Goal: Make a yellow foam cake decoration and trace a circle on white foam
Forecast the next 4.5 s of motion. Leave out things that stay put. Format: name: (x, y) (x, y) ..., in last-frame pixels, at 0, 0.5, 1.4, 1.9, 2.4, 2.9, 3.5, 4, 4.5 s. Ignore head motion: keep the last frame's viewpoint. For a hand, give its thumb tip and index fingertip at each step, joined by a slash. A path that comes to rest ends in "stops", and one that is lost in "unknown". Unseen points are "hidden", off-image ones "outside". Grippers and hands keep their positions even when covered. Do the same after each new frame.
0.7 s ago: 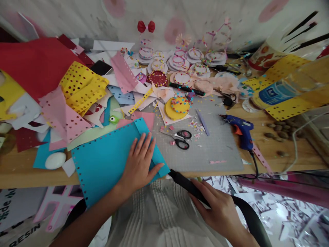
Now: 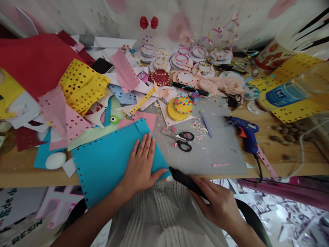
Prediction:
large blue sheet with punched holes: (113, 160) (113, 160) (112, 160) (112, 160) (112, 161) (112, 162) (110, 164) (112, 173) (105, 173)
black utility knife: (189, 184) (186, 177) (181, 169) (175, 159) (169, 149) (163, 139) (195, 141) (225, 148) (225, 148)
right hand: (195, 189)/(190, 177) (191, 183)/(188, 173) (184, 175)/(183, 164) (179, 164)/(178, 155) (174, 155)/(173, 145) (165, 144)/(166, 136) (195, 148)/(197, 138) (164, 191)/(155, 164) (161, 191)/(144, 183)

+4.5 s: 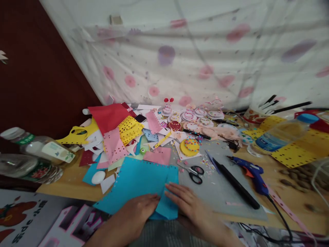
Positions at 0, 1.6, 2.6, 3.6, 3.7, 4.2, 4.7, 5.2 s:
large blue sheet with punched holes: (139, 185) (102, 95) (116, 116) stops
blue paper strip: (170, 193) (198, 177) (176, 188) (177, 200) (174, 196) (172, 192) (170, 186) (173, 179)
left hand: (142, 215)/(166, 204) (121, 104)/(121, 100) (169, 192)/(173, 189) (171, 186)/(172, 185) (174, 185)/(175, 181) (161, 175)/(176, 167) (164, 166)/(170, 167) (164, 166)/(169, 163)
right hand: (180, 212)/(166, 199) (203, 173)/(201, 174) (196, 195)/(191, 190) (181, 194)/(182, 199) (179, 193)/(181, 197) (171, 190)/(173, 193) (175, 185)/(176, 175) (178, 182)/(184, 187)

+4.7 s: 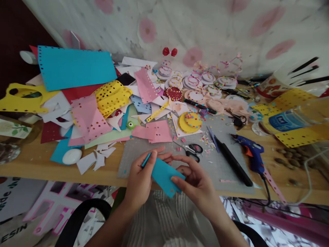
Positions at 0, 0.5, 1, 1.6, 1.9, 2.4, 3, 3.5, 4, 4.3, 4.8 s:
black utility knife: (234, 162) (234, 162) (234, 162) (234, 162) (234, 162) (234, 162) (227, 155) (223, 174) (203, 184) stops
blue paper strip: (163, 175) (169, 167) (166, 168) (176, 184) (175, 181) (174, 189) (163, 171) (160, 172) (158, 176) stops
left hand: (157, 150)/(164, 149) (157, 151)/(164, 145) (158, 150)/(162, 153) (174, 161)/(177, 158) (173, 167)/(176, 172) (176, 165)/(175, 172) (172, 159)/(167, 167) (169, 157)/(166, 166) (163, 155)/(162, 172) stops
right hand: (172, 176)/(173, 160) (175, 172)/(182, 176) (172, 173)/(181, 178) (175, 172)/(178, 163) (179, 172)/(179, 169) (182, 169)/(182, 176) (229, 158)/(232, 155) (220, 185)/(217, 167) (218, 192)/(203, 175) (220, 192)/(203, 176) (224, 192)/(203, 178)

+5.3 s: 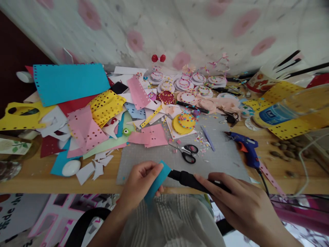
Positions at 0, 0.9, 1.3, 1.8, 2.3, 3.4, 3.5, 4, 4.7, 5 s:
black utility knife: (197, 183) (194, 178) (193, 177) (221, 161) (235, 152) (238, 157) stops
blue paper strip: (157, 181) (156, 186) (155, 186) (154, 189) (160, 186) (175, 179) (180, 179) (164, 174) (168, 174) (168, 173)
short blue paper piece: hidden hidden hidden hidden hidden (149, 155) (148, 155) (137, 154) stops
left hand: (164, 163)/(162, 175) (170, 173)/(163, 185) (169, 173)/(162, 183) (167, 175)/(162, 187) (171, 170)/(165, 179) (162, 187)/(162, 164) (162, 186)/(163, 164) (158, 176)/(161, 172) (164, 186)/(166, 181) (164, 177)/(165, 180)
right hand: (214, 188)/(195, 176) (204, 185)/(193, 171) (200, 183)/(190, 170) (223, 166)/(223, 150) (222, 160)/(223, 151) (170, 167)/(168, 161) (175, 166)/(172, 160) (170, 175)/(163, 170) (177, 182)/(173, 180) (175, 176)/(174, 178)

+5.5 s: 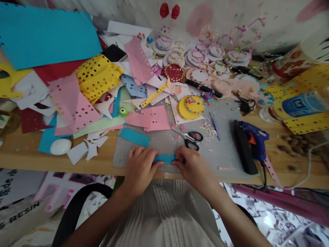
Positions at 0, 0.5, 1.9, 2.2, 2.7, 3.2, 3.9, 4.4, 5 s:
blue paper strip: (165, 158) (166, 159) (171, 167) (170, 170) (184, 177) (167, 160) (169, 160) stops
left hand: (163, 162)/(158, 158) (156, 178)/(163, 168) (167, 180)/(170, 173) (167, 182)/(169, 178) (168, 175)/(168, 177) (157, 158)/(166, 159) (158, 169)/(164, 160) (153, 169)/(162, 160) (166, 160)/(165, 161)
right hand: (176, 160)/(177, 160) (177, 160)/(178, 159) (179, 182)/(176, 175) (177, 186)/(170, 179) (176, 174)/(175, 176) (172, 160)/(171, 159) (182, 170)/(173, 161) (187, 172)/(180, 160) (174, 161)/(172, 161)

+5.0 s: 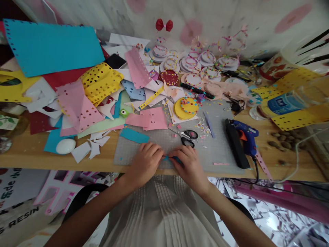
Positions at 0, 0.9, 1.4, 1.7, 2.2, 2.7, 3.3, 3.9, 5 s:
blue paper strip: (168, 158) (167, 156) (166, 156) (166, 156) (169, 156) (169, 171) (167, 154) (167, 152) (166, 158)
left hand: (164, 156)/(163, 157) (161, 157)/(163, 158) (161, 155)/(153, 155) (162, 155)/(153, 154) (162, 161)/(162, 159) (163, 178)/(164, 176) (160, 151)/(164, 154) (159, 160)/(164, 154) (154, 165)/(150, 148)
right hand: (171, 157)/(169, 157) (174, 158)/(169, 159) (174, 154)/(174, 153) (175, 154)/(180, 153) (178, 153)/(179, 152) (175, 177)/(171, 173) (175, 152)/(171, 155) (178, 162)/(170, 155) (171, 160)/(171, 160)

